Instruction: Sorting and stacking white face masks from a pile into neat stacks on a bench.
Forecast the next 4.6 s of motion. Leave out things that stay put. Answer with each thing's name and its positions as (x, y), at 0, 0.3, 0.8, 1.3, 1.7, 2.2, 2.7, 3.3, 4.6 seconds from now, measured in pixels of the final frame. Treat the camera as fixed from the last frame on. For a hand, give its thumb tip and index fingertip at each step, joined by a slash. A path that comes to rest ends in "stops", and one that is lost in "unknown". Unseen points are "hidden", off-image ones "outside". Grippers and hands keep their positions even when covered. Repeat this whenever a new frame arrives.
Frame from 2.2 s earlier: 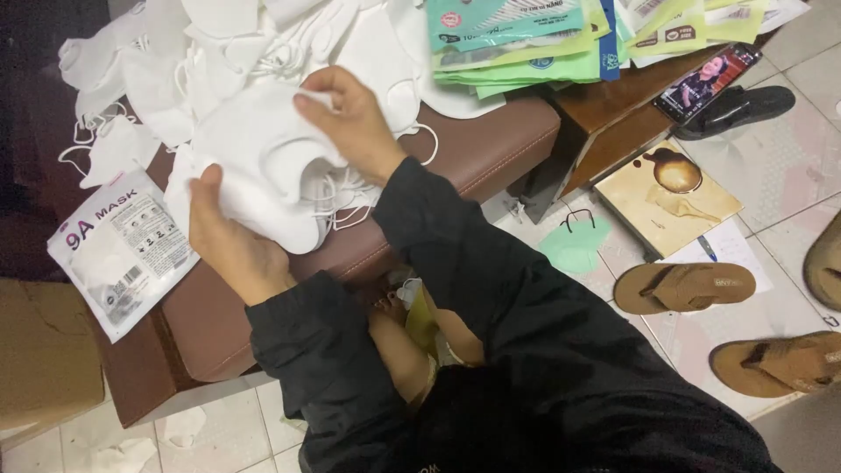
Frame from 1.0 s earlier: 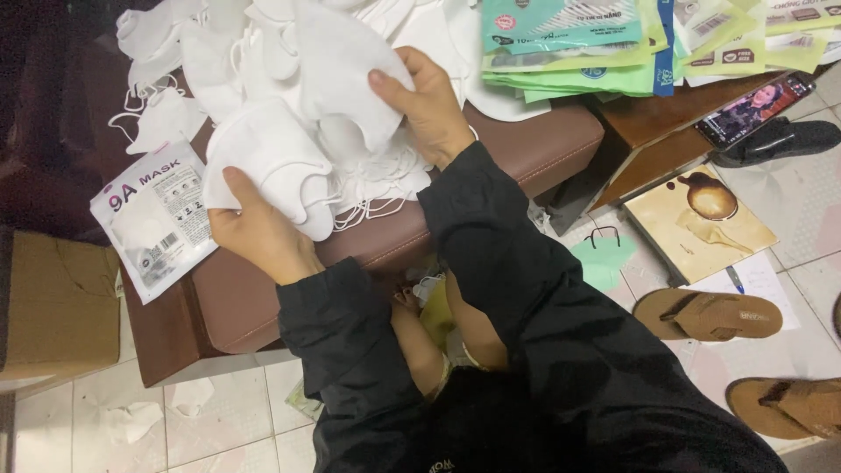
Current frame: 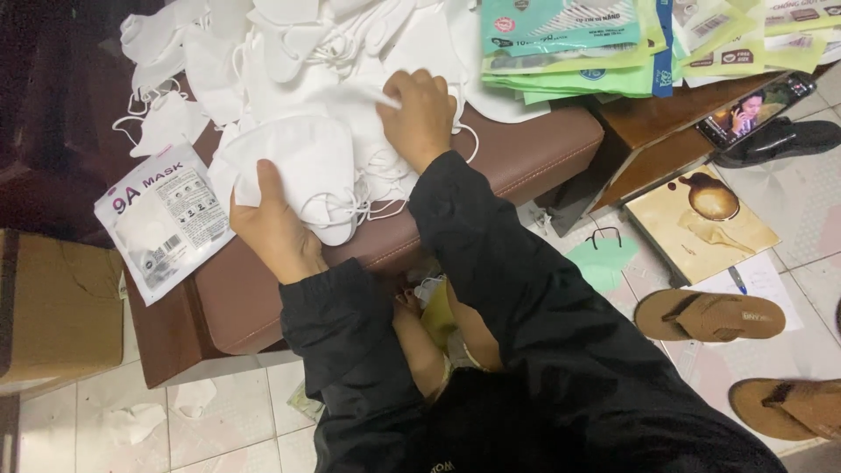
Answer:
stack of white face masks: (289, 168) (283, 170) (287, 173) (277, 164) (277, 162) (271, 165) (280, 159) (275, 157) (282, 151)
white face mask: (352, 100) (334, 75) (286, 151) (274, 155) (274, 153) hidden hidden hidden hidden
white face mask: hidden hidden hidden (362, 115) (360, 118) (312, 101) (277, 149) (272, 148) hidden
white face mask: hidden hidden hidden hidden hidden hidden (369, 101) (368, 73) (278, 142)
left hand: (264, 162)/(251, 150) (256, 164)/(247, 151) (271, 137)/(270, 145) (253, 162)/(238, 158) (254, 162)/(243, 159) (240, 157)/(238, 150) (258, 159)/(238, 151) (250, 161)/(235, 154) (255, 157)/(236, 152)
right hand: (380, 104)/(389, 97) (368, 80)/(371, 62) (304, 140)/(309, 123) (375, 123)/(385, 104) (376, 117)/(384, 107) (346, 90)/(351, 95) (378, 104)/(391, 63) (416, 54)/(412, 55) (405, 52)/(413, 51)

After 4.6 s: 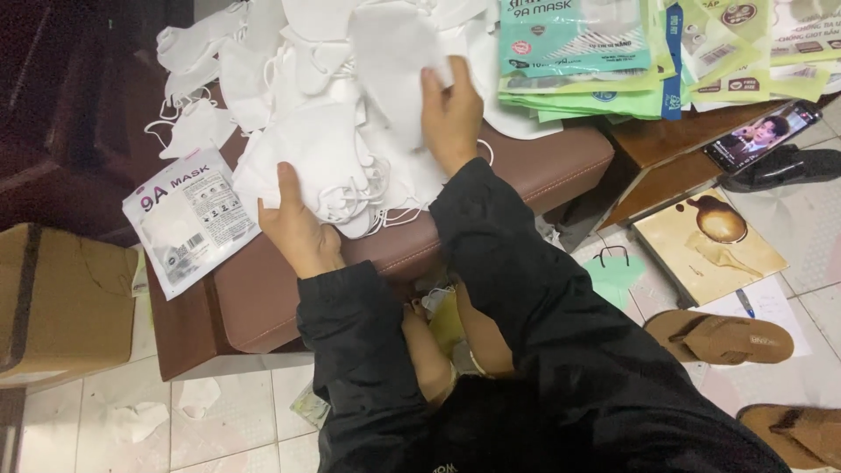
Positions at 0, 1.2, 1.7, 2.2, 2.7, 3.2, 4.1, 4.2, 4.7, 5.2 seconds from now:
stack of white face masks: (309, 160) (310, 162) (317, 162) (313, 164) (310, 159) (314, 171) (337, 158) (335, 155) (277, 151) (280, 153)
white face mask: (397, 66) (313, 153) (319, 155) hidden hidden hidden hidden hidden hidden hidden
white face mask: hidden hidden (414, 63) (313, 150) (308, 149) hidden hidden hidden hidden hidden
white face mask: hidden hidden hidden (438, 105) (418, 131) (355, 124) hidden hidden hidden hidden
white face mask: hidden hidden hidden hidden hidden hidden (348, 125) (338, 133) (272, 142) (273, 144)
small bunch of white face masks: hidden hidden hidden hidden hidden hidden hidden hidden (370, 170) (397, 115)
left hand: (285, 165)/(265, 159) (306, 165)/(218, 156) (303, 158)/(300, 151) (289, 157)/(279, 157) (301, 167)/(295, 148) (304, 171)/(229, 145) (345, 157)/(333, 140) (325, 162)/(309, 148) (267, 177)/(248, 174) (270, 176)/(252, 171)
right hand: (429, 72)/(436, 71) (409, 102)/(428, 66) (411, 78)/(422, 45) (354, 149)/(350, 136) (438, 132)/(439, 119) (389, 99)/(401, 70) (364, 109)/(383, 71) (378, 93)/(385, 69) (348, 184)/(374, 97) (403, 111)/(430, 36)

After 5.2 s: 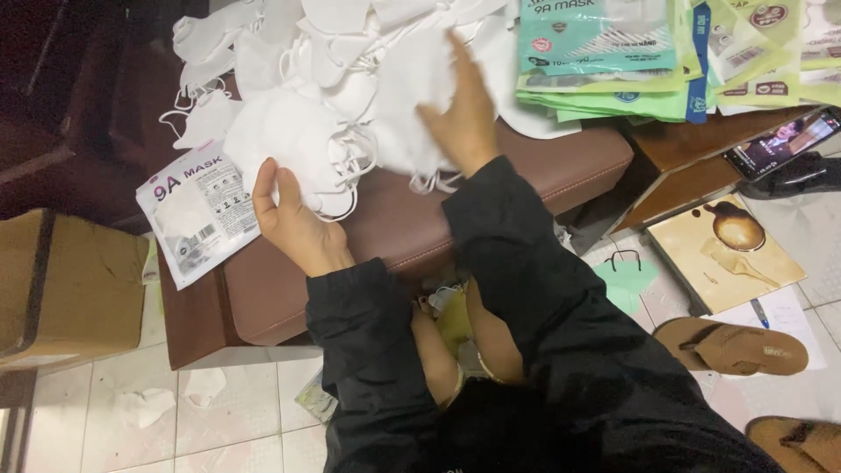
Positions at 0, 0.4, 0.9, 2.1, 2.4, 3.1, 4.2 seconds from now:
stack of white face masks: (296, 147) (321, 150) (334, 156) (353, 156) (354, 161) (356, 158) (348, 157)
white face mask: (289, 138) (317, 141) (331, 149) (351, 149) hidden hidden hidden
white face mask: hidden hidden (432, 87) (425, 88) (361, 145) (348, 155) hidden
white face mask: hidden hidden hidden hidden (449, 91) (427, 91) (352, 136)
left hand: (285, 170)/(267, 165) (312, 167)/(304, 152) (327, 167)/(328, 146) (331, 166)/(332, 146) (338, 143)/(339, 136) (326, 153)/(333, 169) (319, 144)/(328, 130)
right hand: (420, 108)/(450, 32) (454, 73)/(452, 66) (441, 90)/(457, 52) (444, 70)/(462, 39) (377, 123)/(377, 117) (455, 87)/(459, 73) (385, 115)/(393, 95)

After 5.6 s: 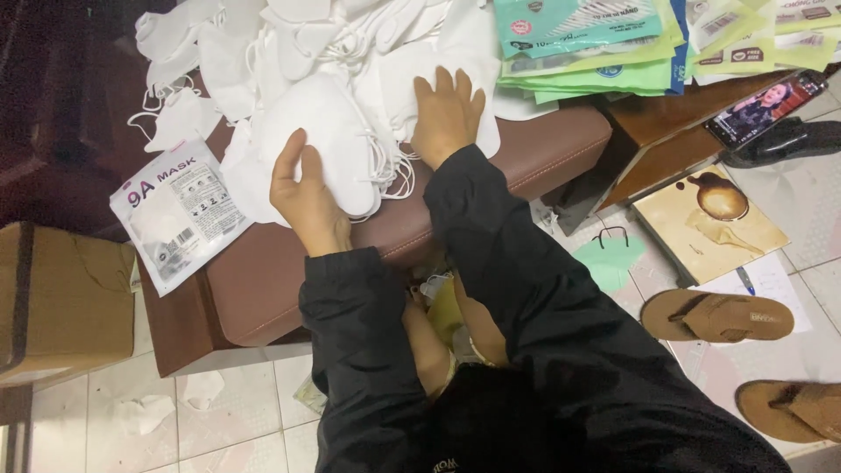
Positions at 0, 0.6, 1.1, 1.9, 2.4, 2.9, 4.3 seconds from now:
stack of white face masks: (319, 142) (318, 165) (295, 149) (319, 163) (269, 154) (268, 148) (296, 146)
white face mask: (410, 85) (312, 125) (292, 140) hidden hidden hidden hidden
white face mask: hidden (393, 87) (393, 87) (328, 97) (260, 147) (261, 140) hidden
white face mask: hidden hidden hidden hidden hidden (388, 94) (292, 137)
left hand: (309, 150)/(299, 134) (283, 127)/(308, 124) (282, 164)/(219, 157) (249, 147)/(284, 134) (255, 167)/(178, 180) (264, 170)/(250, 152) (287, 159)/(276, 141)
right hand: (426, 129)/(420, 86) (336, 157)/(315, 144) (409, 91)/(423, 57) (371, 97)/(368, 93) (360, 154)/(372, 106) (426, 80)/(432, 45) (414, 106)/(425, 57)

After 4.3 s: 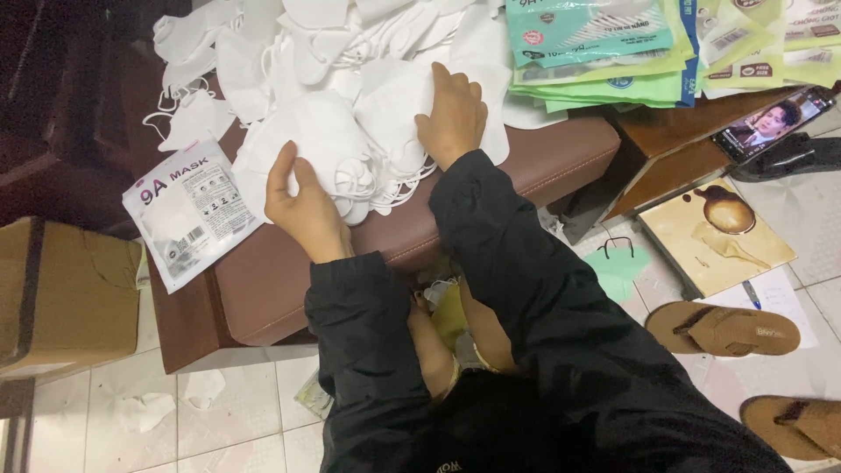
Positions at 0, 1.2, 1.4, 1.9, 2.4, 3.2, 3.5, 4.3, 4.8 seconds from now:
white face mask: (397, 105) (306, 139) (306, 139) hidden hidden hidden hidden hidden hidden
white face mask: hidden (396, 110) (393, 113) (346, 130) (312, 151) (317, 149) (313, 157) hidden hidden
white face mask: hidden hidden hidden hidden (398, 105) (402, 49) (360, 87) (301, 138) (321, 138)
white face mask: hidden hidden hidden hidden hidden hidden hidden (380, 121) (401, 93)
left hand: (299, 163)/(290, 145) (292, 167)/(237, 149) (296, 164)/(292, 147) (274, 147)/(299, 141) (276, 157)/(272, 147) (284, 153)/(283, 142) (284, 151)/(280, 141) (261, 149)/(258, 154) (284, 150)/(271, 143)
right hand: (424, 114)/(437, 66) (420, 105)/(440, 62) (425, 106)/(428, 89) (371, 103)/(377, 90) (375, 147)/(395, 103) (428, 63)/(430, 55) (388, 85)/(408, 58) (367, 155)/(394, 91) (415, 88)/(438, 30)

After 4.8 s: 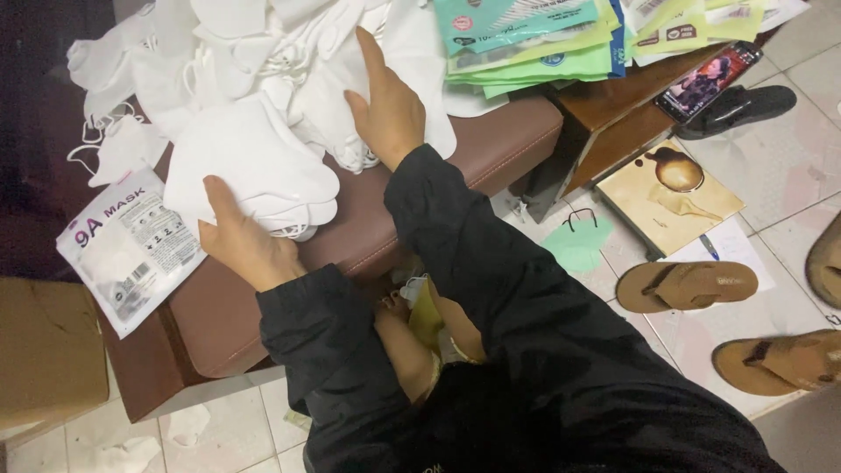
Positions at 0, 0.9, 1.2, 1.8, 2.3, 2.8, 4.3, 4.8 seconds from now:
stack of white face masks: (250, 168) (256, 171) (267, 172) (265, 181) (256, 175) (205, 189) (201, 179) (163, 193)
white face mask: (335, 99) (337, 110) (323, 94) (277, 113) (253, 159) (193, 182) (191, 171) (153, 186)
white face mask: hidden hidden hidden hidden hidden (280, 157) (294, 153) (271, 105)
left hand: (211, 177)/(198, 170) (224, 176)/(210, 166) (237, 170)/(225, 159) (238, 169)/(238, 159) (240, 158)/(216, 160) (185, 214)/(165, 200) (179, 210)/(147, 199) (162, 232)/(126, 223)
right hand: (350, 92)/(362, 30) (368, 106)/(366, 94) (343, 65)/(339, 62) (311, 89)/(316, 94) (279, 123)/(282, 124) (286, 188)/(294, 135) (293, 185)/(302, 175) (312, 114)/(301, 96)

